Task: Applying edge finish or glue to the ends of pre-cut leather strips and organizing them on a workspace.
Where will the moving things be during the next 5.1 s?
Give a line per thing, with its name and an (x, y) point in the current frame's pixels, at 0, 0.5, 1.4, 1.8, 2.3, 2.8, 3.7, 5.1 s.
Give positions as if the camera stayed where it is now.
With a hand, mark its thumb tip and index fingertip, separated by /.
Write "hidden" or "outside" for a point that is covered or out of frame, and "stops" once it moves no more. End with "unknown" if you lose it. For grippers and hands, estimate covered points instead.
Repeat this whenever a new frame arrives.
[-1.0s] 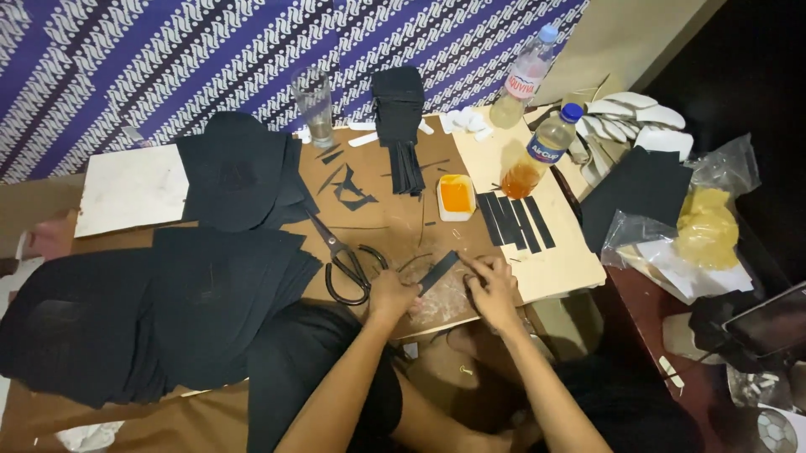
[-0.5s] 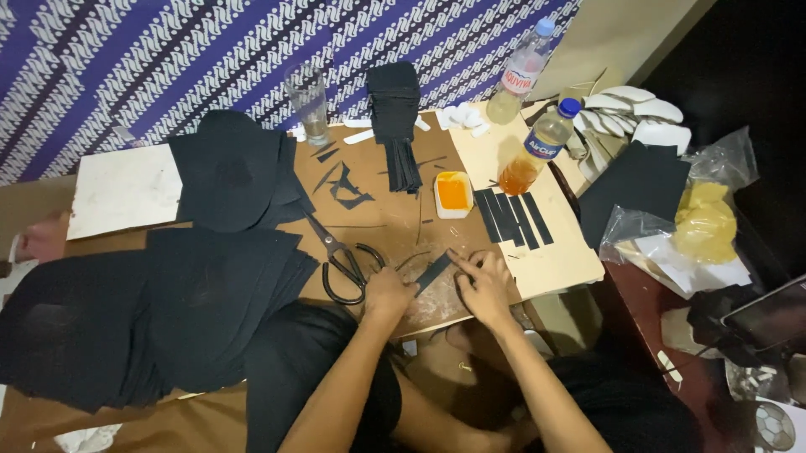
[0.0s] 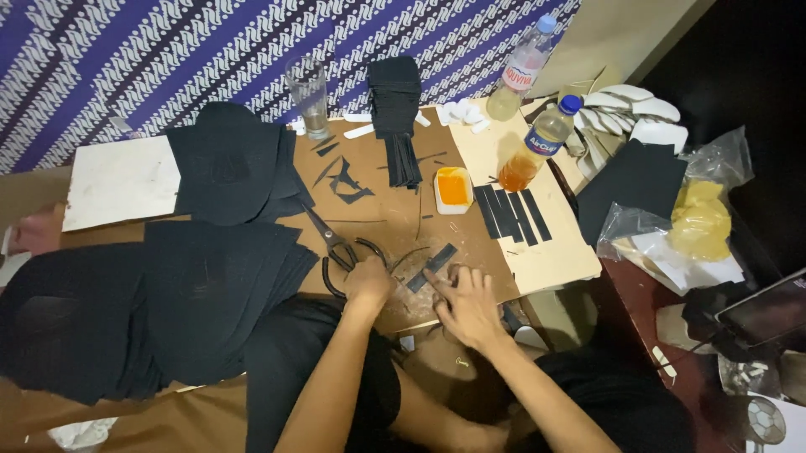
black leather strip: (431, 268) (431, 266) (433, 267) (431, 267) (431, 267) (431, 267) (431, 267) (576, 237)
left hand: (382, 274)/(377, 277) (382, 276)/(381, 278) (382, 274)/(380, 277) (390, 276)/(386, 274) (394, 273)/(393, 278) (404, 256)/(404, 255) (406, 250)/(401, 251) (408, 245)/(394, 242)
right hand: (439, 302)/(429, 283) (439, 296)/(437, 287) (438, 300)/(438, 285) (445, 286)/(444, 277) (448, 298)/(452, 283) (455, 264)/(466, 233) (456, 246)/(460, 226) (564, 236)/(578, 234)

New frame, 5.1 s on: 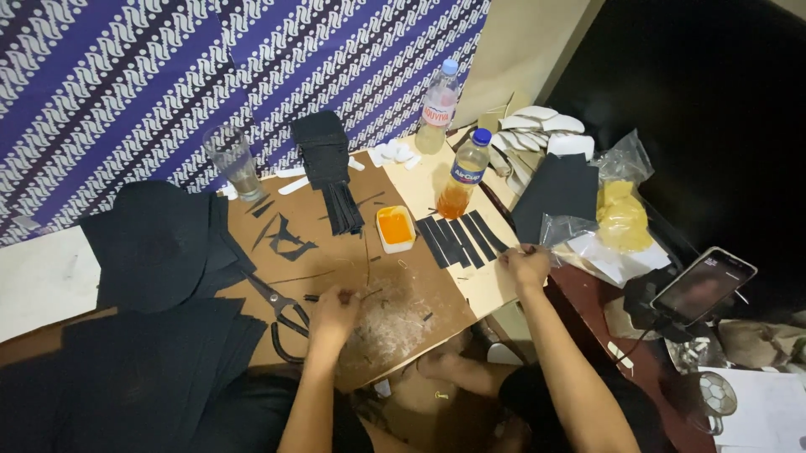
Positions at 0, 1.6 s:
left hand: (357, 294)/(345, 293) (592, 434)/(588, 416)
right hand: (507, 254)/(520, 250) (413, 253)/(416, 251)

